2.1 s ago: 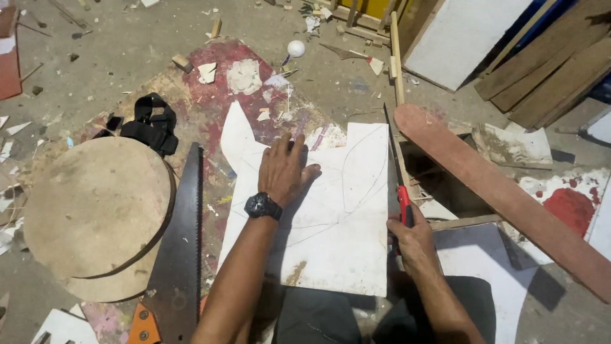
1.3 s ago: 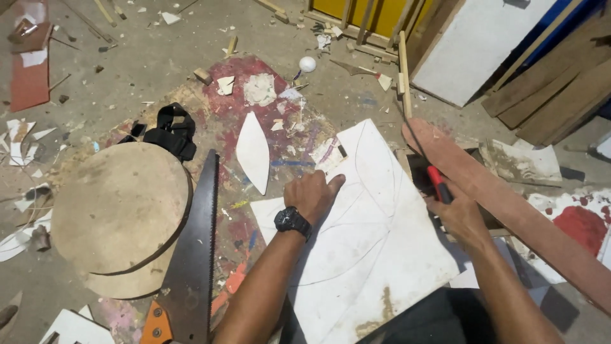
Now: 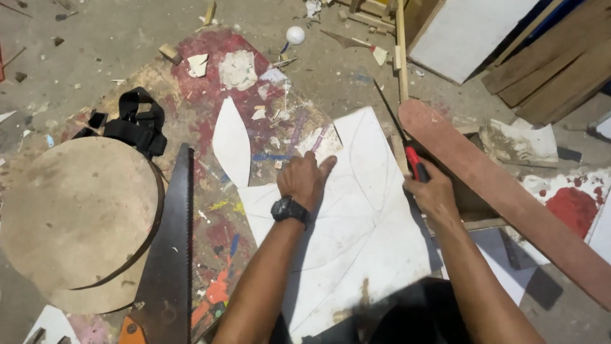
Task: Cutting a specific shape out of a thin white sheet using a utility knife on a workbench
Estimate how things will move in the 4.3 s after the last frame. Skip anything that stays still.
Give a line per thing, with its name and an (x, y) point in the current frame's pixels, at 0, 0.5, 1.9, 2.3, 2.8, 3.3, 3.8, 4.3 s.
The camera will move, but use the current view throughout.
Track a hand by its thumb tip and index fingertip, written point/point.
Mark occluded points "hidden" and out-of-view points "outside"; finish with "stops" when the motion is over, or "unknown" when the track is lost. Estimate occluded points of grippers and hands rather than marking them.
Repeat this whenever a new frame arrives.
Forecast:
white sheet with pencilled leaf outlines: (342, 234) (346, 246) (338, 247) (337, 247) (337, 248) (336, 247) (334, 246) (331, 249)
red-handled knife with long thin blade: (407, 143) (394, 143) (405, 169) (400, 178) (402, 180) (401, 178) (389, 159) (390, 158)
left hand: (338, 160)/(313, 169) (324, 185)/(318, 184) (361, 131)/(361, 136) (358, 130)/(360, 132) (361, 130)/(359, 135) (361, 129)/(360, 136) (363, 128)/(361, 134) (364, 131)/(362, 139)
right hand: (403, 181)/(416, 160) (397, 181)/(402, 161) (417, 210)/(422, 181) (416, 215)/(418, 189) (420, 218)/(417, 191) (419, 213)/(410, 186) (403, 196)/(398, 164) (402, 191)/(398, 161)

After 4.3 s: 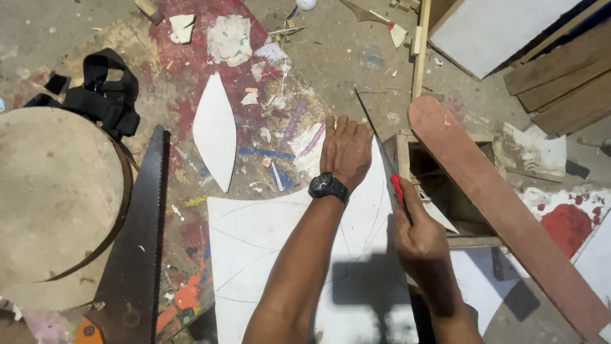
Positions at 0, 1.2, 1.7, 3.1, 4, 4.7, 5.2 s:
red-handled knife with long thin blade: (392, 172) (405, 200) (407, 206) (404, 198) (403, 209) (403, 201) (390, 168)
right hand: (400, 214)/(401, 177) (426, 259)/(409, 219) (421, 254)/(415, 220) (416, 243)/(415, 215) (419, 267)/(413, 222) (417, 261)/(418, 220) (397, 214)/(394, 178)

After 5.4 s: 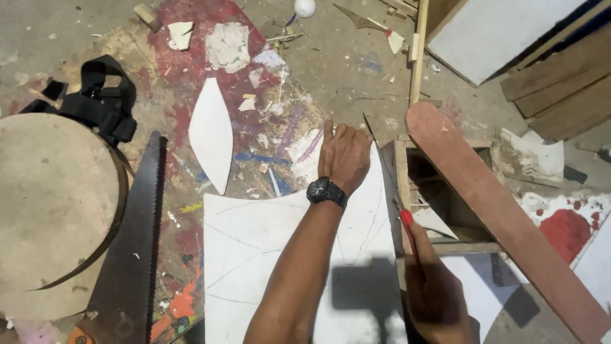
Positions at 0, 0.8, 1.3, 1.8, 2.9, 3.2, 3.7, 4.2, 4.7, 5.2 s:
red-handled knife with long thin blade: (401, 204) (403, 204) (403, 210) (393, 178) (388, 166) (387, 165) (387, 157) (410, 187) (404, 209) (389, 173)
right hand: (414, 257)/(411, 221) (413, 254)/(415, 223) (413, 267)/(418, 230) (401, 224)/(397, 185) (393, 208)/(395, 174) (393, 206)/(396, 175) (391, 197)/(394, 165) (419, 244)/(425, 207) (415, 270)/(421, 234) (397, 217)/(395, 180)

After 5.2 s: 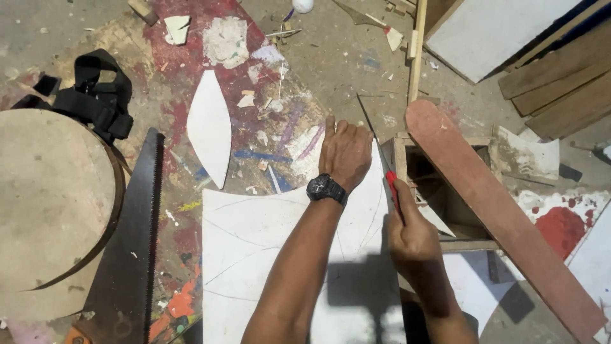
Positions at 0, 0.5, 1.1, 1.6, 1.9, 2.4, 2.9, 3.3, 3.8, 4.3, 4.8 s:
red-handled knife with long thin blade: (388, 170) (389, 167) (395, 186) (391, 180) (389, 171) (416, 216) (413, 228) (416, 228) (409, 223) (391, 177) (408, 225)
right hand: (396, 214)/(394, 177) (395, 213)/(401, 178) (405, 237)/(409, 199) (398, 226)/(397, 186) (394, 214)/(397, 176) (428, 284)/(434, 245) (427, 296)/(432, 259) (427, 294)/(431, 257) (411, 267)/(406, 220) (399, 225)/(401, 186) (421, 286)/(420, 246)

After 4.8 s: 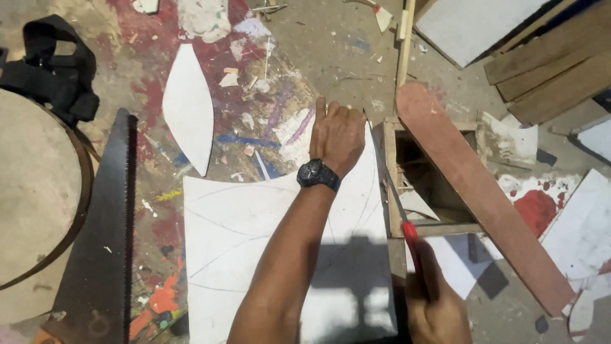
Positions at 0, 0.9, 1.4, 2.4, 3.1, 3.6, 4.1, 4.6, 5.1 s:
red-handled knife with long thin blade: (402, 212) (384, 162) (395, 207) (382, 160) (384, 162) (398, 208) (394, 193) (383, 161) (381, 153)
right hand: (415, 274)/(414, 233) (389, 208)/(393, 169) (407, 266)/(403, 220) (388, 207)/(389, 173) (388, 212)/(393, 173) (406, 270)/(410, 232) (402, 247)/(396, 204) (387, 204)/(388, 168) (387, 195)/(390, 164)

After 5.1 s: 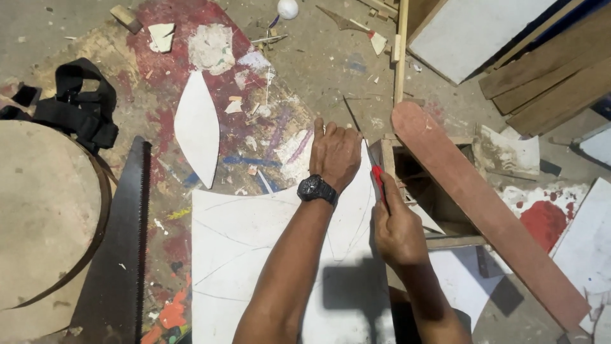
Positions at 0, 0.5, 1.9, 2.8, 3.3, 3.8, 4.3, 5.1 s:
red-handled knife with long thin blade: (373, 165) (397, 227) (374, 172) (374, 171) (377, 169) (390, 213) (374, 174) (371, 173)
right hand: (381, 204)/(383, 175) (412, 292)/(418, 251) (376, 212)/(381, 180) (381, 209)/(383, 177) (386, 204)/(392, 172) (403, 273)/(398, 225) (378, 215)/(381, 178) (378, 216)/(378, 180)

